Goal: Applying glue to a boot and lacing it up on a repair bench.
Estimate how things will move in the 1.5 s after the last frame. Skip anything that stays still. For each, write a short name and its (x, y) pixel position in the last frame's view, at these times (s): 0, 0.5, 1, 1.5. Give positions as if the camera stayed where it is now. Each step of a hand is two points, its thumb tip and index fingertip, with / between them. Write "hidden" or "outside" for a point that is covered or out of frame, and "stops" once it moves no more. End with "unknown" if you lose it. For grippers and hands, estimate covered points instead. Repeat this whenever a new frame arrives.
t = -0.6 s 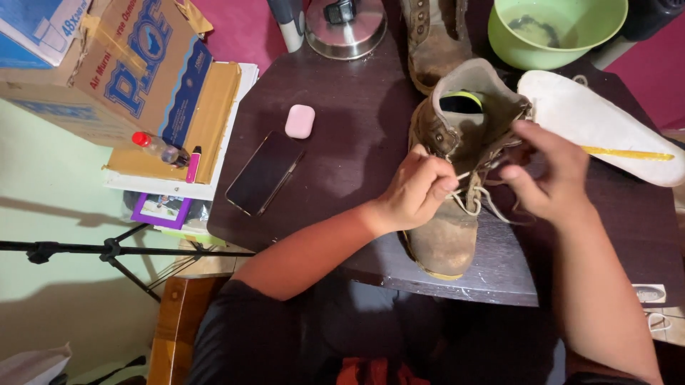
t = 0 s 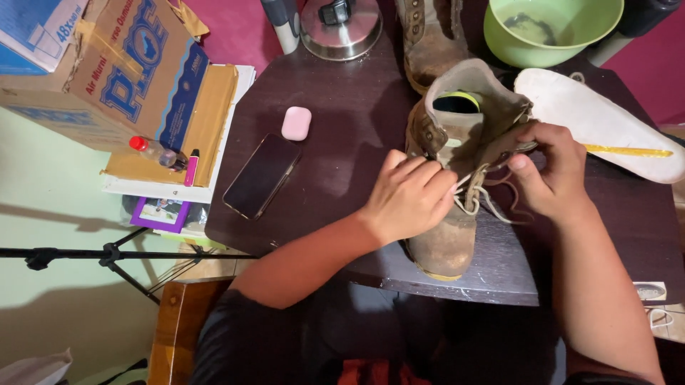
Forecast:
left hand: (450, 178)/(442, 189) (477, 192)/(467, 174) (432, 180)/(447, 176) (431, 184)/(435, 182)

